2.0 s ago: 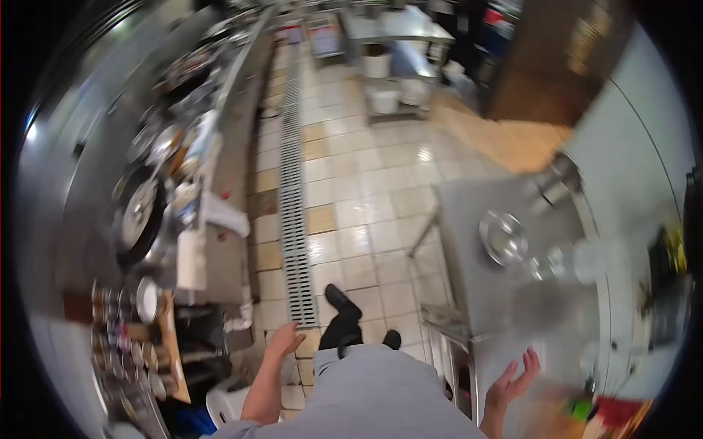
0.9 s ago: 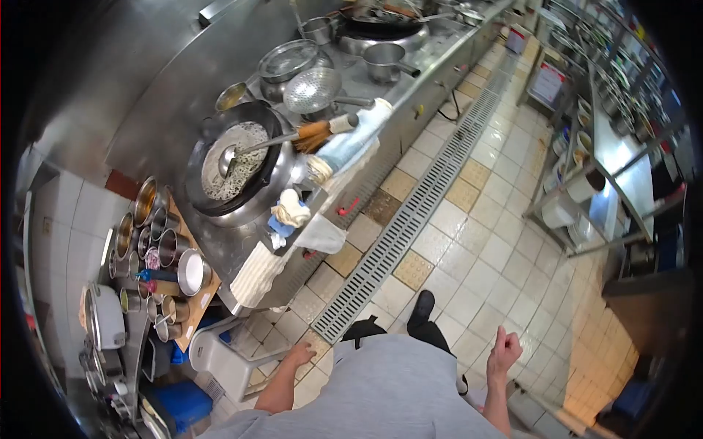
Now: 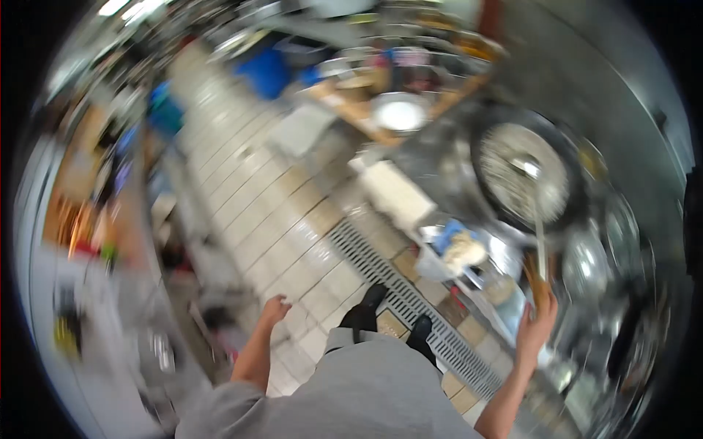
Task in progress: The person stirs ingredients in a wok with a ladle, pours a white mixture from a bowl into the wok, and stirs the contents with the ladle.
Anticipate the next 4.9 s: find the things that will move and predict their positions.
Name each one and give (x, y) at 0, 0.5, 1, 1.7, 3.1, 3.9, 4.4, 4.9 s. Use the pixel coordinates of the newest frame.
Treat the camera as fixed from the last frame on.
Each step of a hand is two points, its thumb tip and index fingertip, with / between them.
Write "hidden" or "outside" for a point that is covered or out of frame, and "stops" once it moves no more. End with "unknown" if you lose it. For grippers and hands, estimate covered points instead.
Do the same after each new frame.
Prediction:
long steel ladle with wooden handle: (539, 230) (544, 195) (543, 182) (552, 205) (528, 226) (525, 226) (526, 224) (522, 229)
left hand: (292, 308)/(286, 300) (274, 398)/(278, 397) (189, 394)/(191, 392) (181, 378)/(181, 376) (342, 213)/(340, 206) unknown
right hand: (534, 306)/(549, 291) (539, 268)/(550, 250) (524, 272)/(542, 258) (519, 282)/(520, 266) (521, 285)/(525, 270) (503, 284)/(522, 271) (521, 265)/(527, 256) (529, 275)/(528, 260)

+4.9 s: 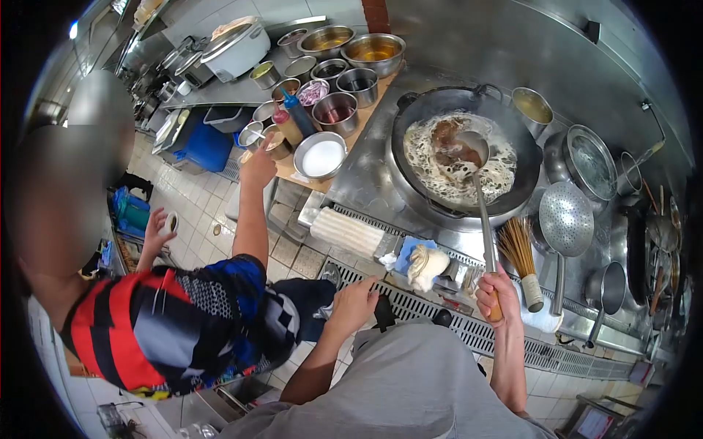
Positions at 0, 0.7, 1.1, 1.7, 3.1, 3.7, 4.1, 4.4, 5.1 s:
long steel ladle with wooden handle: (483, 214) (493, 208) (493, 206) (492, 205) (502, 197) (483, 215) (479, 212) (476, 210) (471, 200)
left hand: (376, 293)/(376, 278) (352, 217)/(338, 188) (363, 176)/(346, 143) (390, 161)/(374, 128) (368, 307)/(366, 288) (402, 278)/(401, 257) (396, 297)/(401, 278) (383, 303)/(390, 284) (349, 304)/(357, 290)
right hand: (489, 274)/(486, 257) (480, 289)/(495, 263) (480, 289)/(496, 264) (480, 291)/(499, 265) (489, 258)/(500, 237) (493, 273)/(485, 259) (477, 285)/(479, 266) (461, 288)/(476, 266) (463, 287)/(478, 275)

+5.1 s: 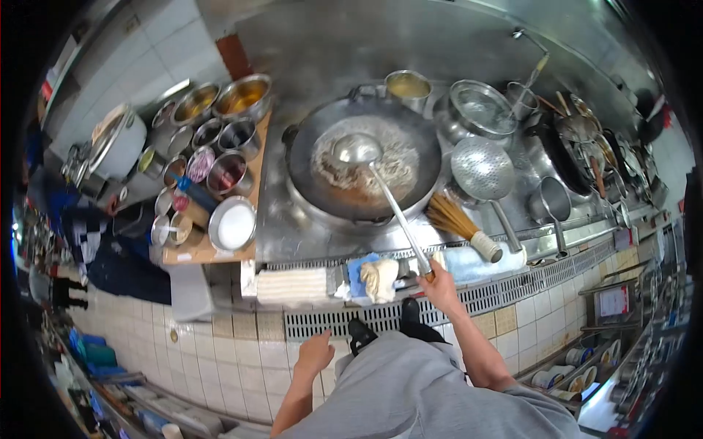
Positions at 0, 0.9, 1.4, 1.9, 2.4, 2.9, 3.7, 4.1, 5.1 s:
long steel ladle with wooden handle: (389, 200) (437, 102) (441, 97) (507, 123) (462, 56) (508, 126) (494, 117) (506, 206) (517, 145)
left hand: (331, 347)/(329, 332) (362, 397)/(355, 392) (367, 392)/(361, 389) (368, 396)/(363, 394) (371, 395)/(366, 393) (374, 396)/(370, 394) (371, 409)/(365, 405) (352, 396)/(348, 390) (355, 376)/(348, 380)
right hand: (422, 278)/(429, 261) (436, 142)/(438, 136) (444, 118)/(447, 118) (499, 144)/(501, 145) (470, 76)/(475, 80) (508, 139)/(510, 140) (500, 159)/(497, 144) (522, 261)/(524, 239) (520, 185)/(517, 180)

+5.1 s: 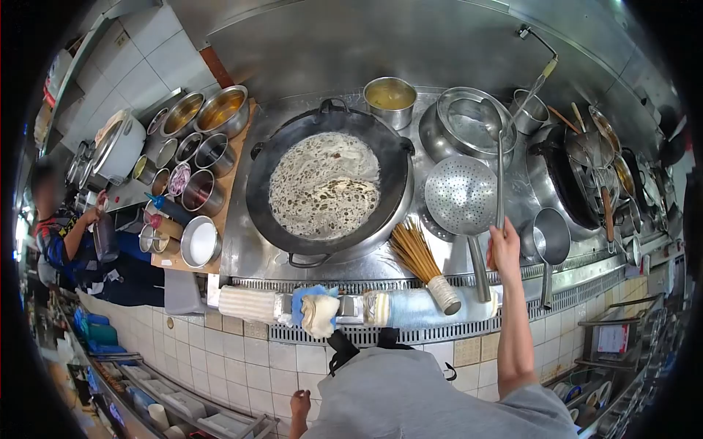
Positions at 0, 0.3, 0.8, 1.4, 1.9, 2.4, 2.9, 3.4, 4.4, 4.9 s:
long steel ladle with wooden handle: (500, 176) (496, 167) (383, 177) (204, 252) (193, 259) (209, 273) (461, 258) (473, 261) (472, 275) (472, 275)
left hand: (308, 391)/(302, 392) (309, 408)/(304, 409) (221, 301)/(203, 289) (220, 230)/(207, 214) (210, 228)/(194, 221) (216, 247)/(194, 239) (220, 248)/(201, 238) (217, 249)/(200, 235) (210, 245)/(204, 239) (207, 258)/(203, 233)
right hand: (494, 229)/(494, 220) (508, 197)/(500, 196) (428, 251)/(392, 238) (207, 313)/(208, 295) (200, 325)/(205, 305) (248, 364)/(244, 332) (444, 374)/(463, 347) (484, 339)/(492, 312) (460, 384)/(475, 384) (439, 395)/(453, 398)

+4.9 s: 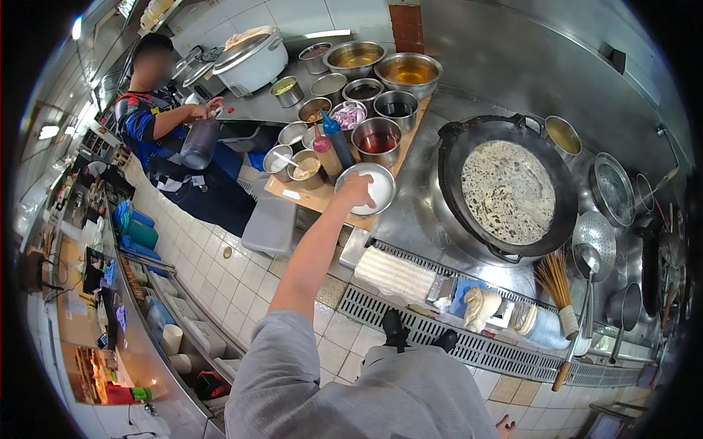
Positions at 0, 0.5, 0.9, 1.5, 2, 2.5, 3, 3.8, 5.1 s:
left hand: (371, 210)/(371, 182) (370, 212)/(379, 176) (373, 212)/(378, 178) (375, 192)/(375, 181) (382, 203)/(379, 173) (384, 199)/(380, 176) (373, 190)/(372, 182) (373, 210)/(382, 179) (388, 196)/(360, 182)
right hand: (502, 415)/(508, 421) (511, 409)/(519, 414) (506, 411)/(513, 416) (494, 417)/(500, 419) (493, 417)/(498, 420) (500, 407)/(506, 405) (487, 418)/(492, 417) (481, 329)/(479, 299) (492, 373)/(495, 361)

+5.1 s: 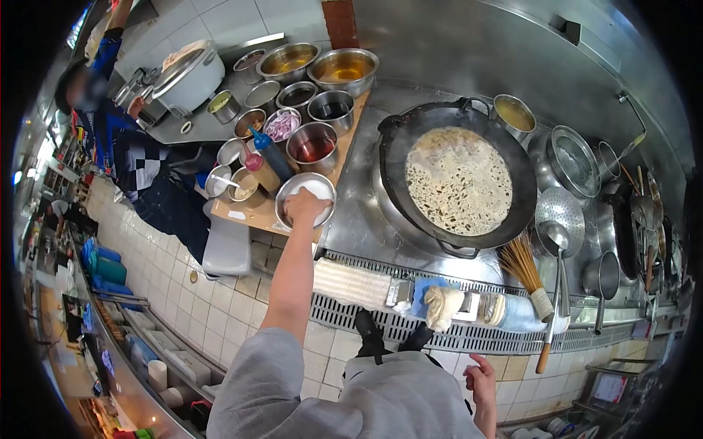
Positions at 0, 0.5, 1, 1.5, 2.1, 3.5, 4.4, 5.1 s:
left hand: (330, 205)/(301, 194) (318, 203)/(305, 194) (312, 211)/(315, 192) (314, 224)/(330, 192) (318, 206)/(320, 200) (309, 202)/(306, 201) (313, 219)/(324, 192) (308, 224)/(312, 205)
right hand: (467, 369)/(468, 356) (469, 397)/(472, 390) stops

